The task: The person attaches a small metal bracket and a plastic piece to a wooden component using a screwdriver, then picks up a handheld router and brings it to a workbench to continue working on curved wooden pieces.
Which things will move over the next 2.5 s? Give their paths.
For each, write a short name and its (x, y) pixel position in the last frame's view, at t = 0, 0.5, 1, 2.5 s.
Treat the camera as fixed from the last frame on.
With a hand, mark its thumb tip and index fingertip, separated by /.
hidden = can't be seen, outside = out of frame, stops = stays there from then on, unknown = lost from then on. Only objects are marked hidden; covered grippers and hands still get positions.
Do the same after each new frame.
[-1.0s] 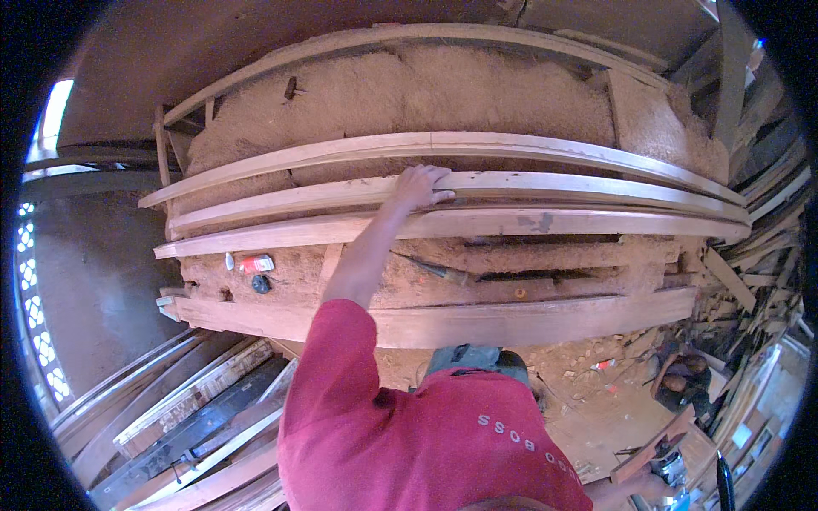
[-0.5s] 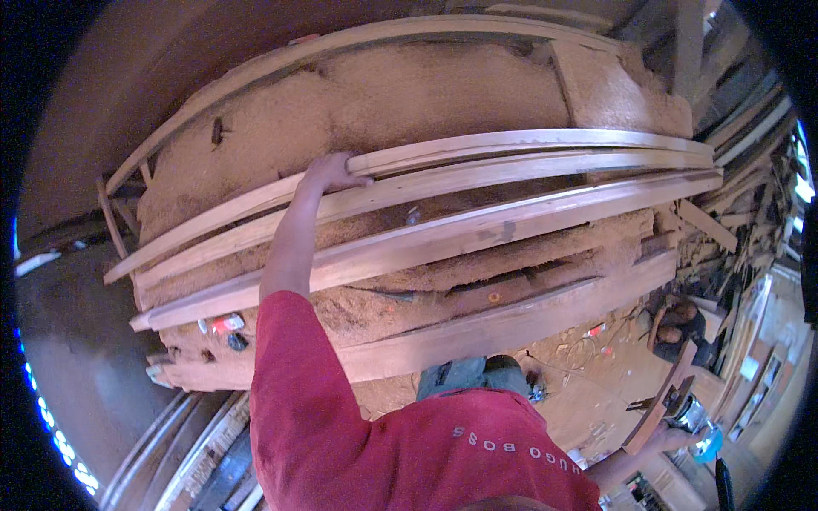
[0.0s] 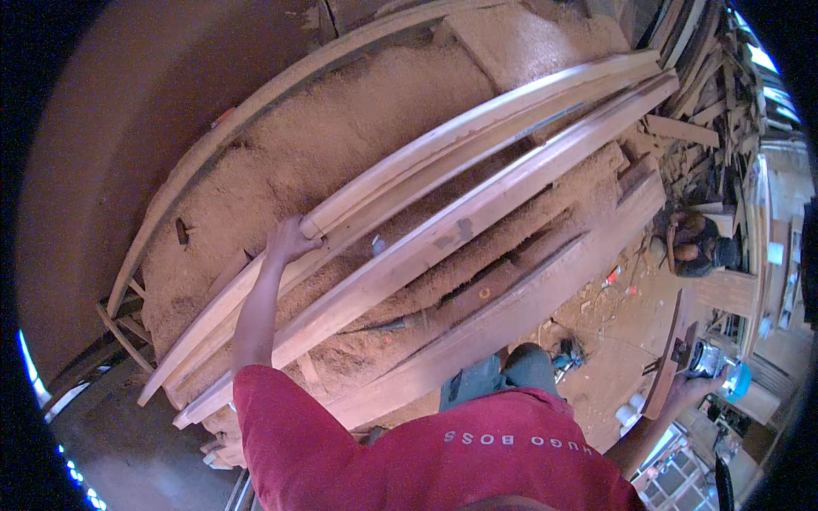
long pale wooden beam: (325, 218) (348, 257) (383, 293) (322, 205)
left hand: (324, 243)/(307, 225) (355, 277)/(326, 251) (393, 307)/(370, 278) (316, 235)/(301, 196)

